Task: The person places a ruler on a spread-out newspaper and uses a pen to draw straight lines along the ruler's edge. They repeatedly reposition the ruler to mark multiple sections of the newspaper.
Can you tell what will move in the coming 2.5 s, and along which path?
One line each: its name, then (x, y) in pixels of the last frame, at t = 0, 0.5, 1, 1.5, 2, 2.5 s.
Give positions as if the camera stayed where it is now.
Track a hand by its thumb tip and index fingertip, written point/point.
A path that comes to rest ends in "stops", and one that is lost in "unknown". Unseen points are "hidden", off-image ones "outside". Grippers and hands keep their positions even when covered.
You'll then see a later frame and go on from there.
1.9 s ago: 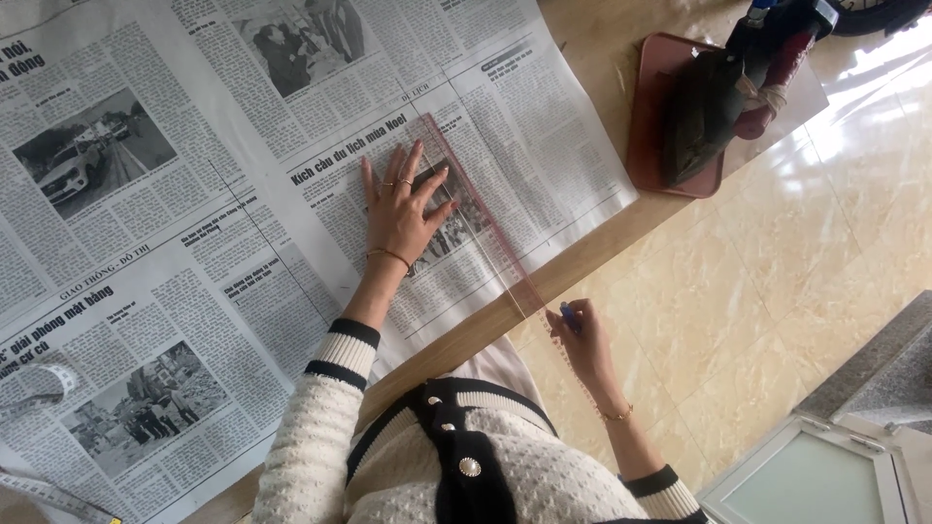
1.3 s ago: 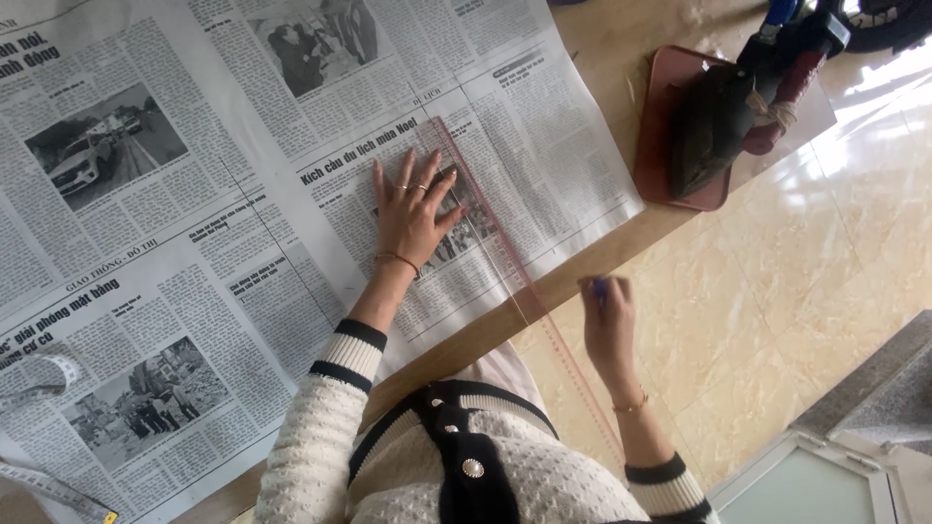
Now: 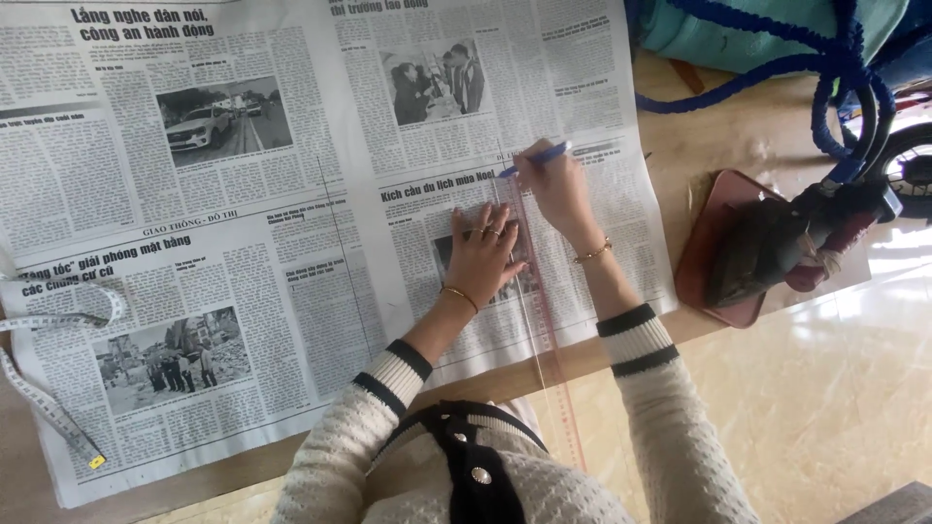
clear ruler with red markings: (540, 329) (544, 331) (545, 331) (616, 311) (588, 273) (559, 287)
blue pen: (534, 159) (574, 326) (571, 399) (634, 377) (615, 341) (585, 353)
left hand: (525, 262)/(516, 225) (524, 263)/(516, 226) (523, 263)/(506, 211) stops
right hand: (519, 159)/(520, 160) (572, 328)/(569, 315) (552, 411)/(571, 376) (610, 384)/(632, 357) (592, 344)/(612, 315) (572, 361)/(588, 328)

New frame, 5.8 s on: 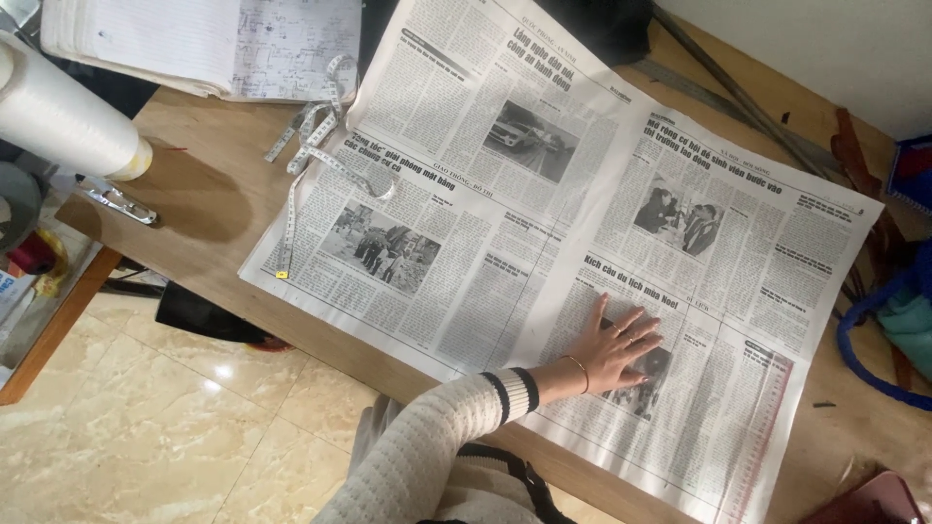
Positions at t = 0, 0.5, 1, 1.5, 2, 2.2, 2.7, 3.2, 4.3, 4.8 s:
clear ruler with red markings: hidden (732, 504) outside outside outside outside outside outside outside (704, 423)
blue pen: hidden outside outside outside outside outside outside (847, 402) outside outside
left hand: (645, 377)/(661, 339) (647, 376)/(657, 343) (732, 454)/(754, 416) (762, 458)/(792, 431) (764, 456)/(786, 424) (762, 454)/(788, 426) (754, 459)/(772, 423) (731, 463)/(763, 427) (743, 464)/(765, 420) (724, 376)/(723, 371)

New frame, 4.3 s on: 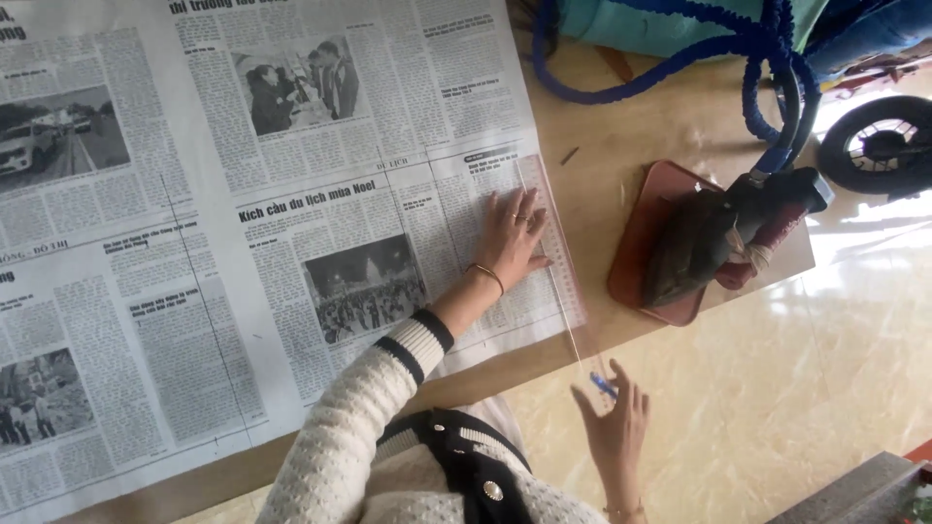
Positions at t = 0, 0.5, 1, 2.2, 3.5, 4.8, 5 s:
clear ruler with red markings: (572, 316) (463, 284) (358, 210) (323, 178) (330, 183) (236, 255) (247, 217)
blue pen: (604, 386) (538, 365) (608, 191) (581, 126) (551, 134) (420, 214) (387, 203)
left hand: (549, 263)/(540, 211) (428, 242)/(440, 226) (264, 210)/(268, 213) (269, 182)/(248, 164) (277, 190)/(265, 184) (158, 307)/(143, 292) (31, 316)/outside
right hand: (573, 391)/(613, 364) (525, 365)/(530, 327) (587, 182)/(587, 165) (575, 115)/(573, 130) (534, 129)/(544, 141) (388, 238)/(401, 216) (357, 229)/(372, 207)

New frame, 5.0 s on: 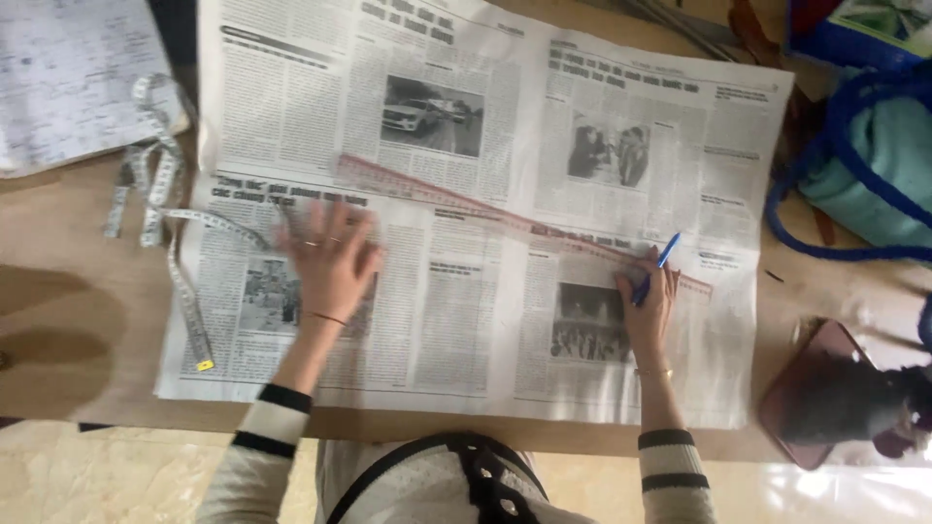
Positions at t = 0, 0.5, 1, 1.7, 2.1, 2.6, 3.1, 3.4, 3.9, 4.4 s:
clear ruler with red markings: (521, 229) (496, 208) (497, 203) (435, 188) (434, 186) (429, 183) (432, 185) (424, 187) (415, 182) (432, 189)
blue pen: (657, 268) (552, 213) (544, 212) (460, 192) (456, 189) (466, 186) (438, 178) (284, 112) (248, 97) (487, 165)
white tape measure: (160, 196) (148, 194) (133, 174) stops
left hand: (378, 242)/(373, 210) (258, 199)/(229, 173) (288, 199)/(252, 169) (291, 177)/(253, 139) (296, 174)/(250, 141) (294, 169)/(249, 136) (298, 175)/(246, 135) (305, 154)/(248, 137) (312, 163)/(237, 128) (431, 196)/(423, 185)
right hand: (617, 276)/(637, 264) (523, 231)/(531, 217) (516, 224)/(521, 215) (440, 204)/(439, 195) (433, 203)/(433, 195) (440, 201)/(446, 188) (421, 192)/(416, 168) (274, 109)/(271, 104) (233, 96)/(248, 104) (477, 171)/(479, 167)

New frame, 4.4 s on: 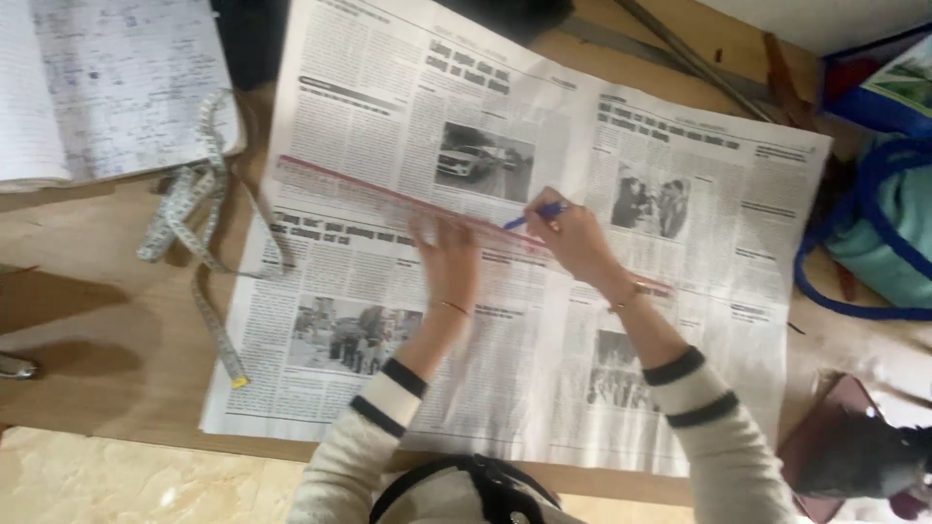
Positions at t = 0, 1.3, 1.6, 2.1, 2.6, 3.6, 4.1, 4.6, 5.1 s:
clear ruler with red markings: (473, 230) (479, 228) (483, 233) (485, 236) (481, 233) (469, 232) (472, 231) (470, 231) (464, 251)
blue pen: (536, 215) (646, 305) (650, 305) (648, 305) (649, 306) (588, 237) (661, 260) (718, 286) (688, 383)
left hand: (472, 236)/(465, 225) (394, 214)/(356, 187) (396, 218)/(357, 191) (397, 216)/(354, 191) (416, 216)/(396, 199) (553, 314)/(546, 260) (648, 340)/(633, 294) (635, 330)/(636, 290) (588, 298)/(586, 287)
right hand: (526, 221)/(527, 216) (619, 315)/(620, 310) (622, 317)/(622, 310) (619, 317)/(623, 314) (619, 317)/(621, 315) (582, 237)/(586, 240) (651, 257)/(652, 263) (708, 281)/(711, 289) (647, 378)/(658, 353)

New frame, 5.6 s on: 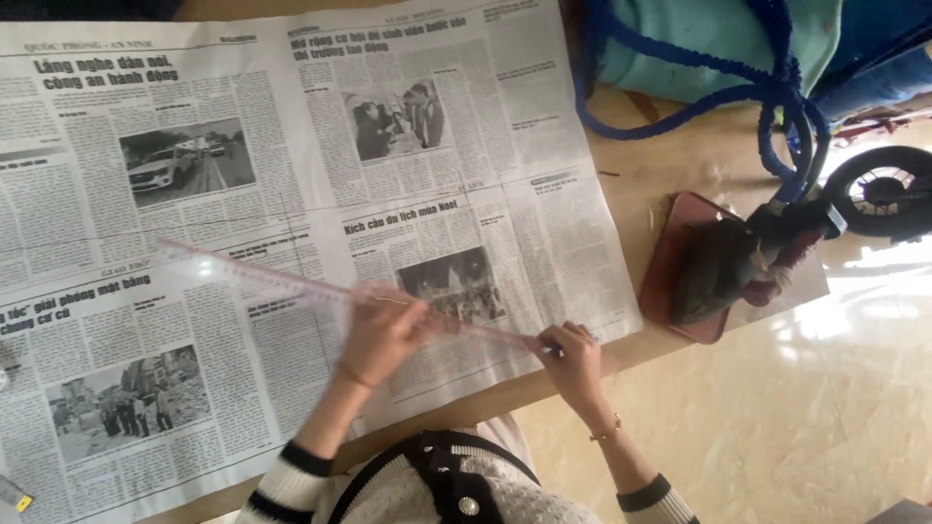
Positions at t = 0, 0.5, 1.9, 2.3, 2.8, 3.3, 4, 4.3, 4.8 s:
clear ruler with red markings: (371, 303) (421, 281) (416, 195) (414, 197) (413, 194) (440, 246) (639, 353) (639, 349) (638, 342)
blue pen: (555, 351) (596, 287) (634, 154) (634, 156) (597, 158) (528, 244) (693, 402) (692, 388) (699, 383)
left hand: (436, 320)/(428, 302) (341, 273)/(346, 281) (380, 203)/(357, 195) (378, 203)/(355, 195) (380, 200)/(361, 192) (364, 256)/(356, 239) (574, 306)/(579, 280) (593, 280)/(609, 240) (598, 274)/(605, 238)
right hand: (534, 345)/(540, 346) (570, 274)/(584, 284) (626, 144)/(628, 155) (626, 144)/(628, 156) (587, 151)/(588, 156) (513, 268)/(507, 262) (659, 394)/(677, 410) (655, 377)/(677, 390) (658, 372)/(681, 381)

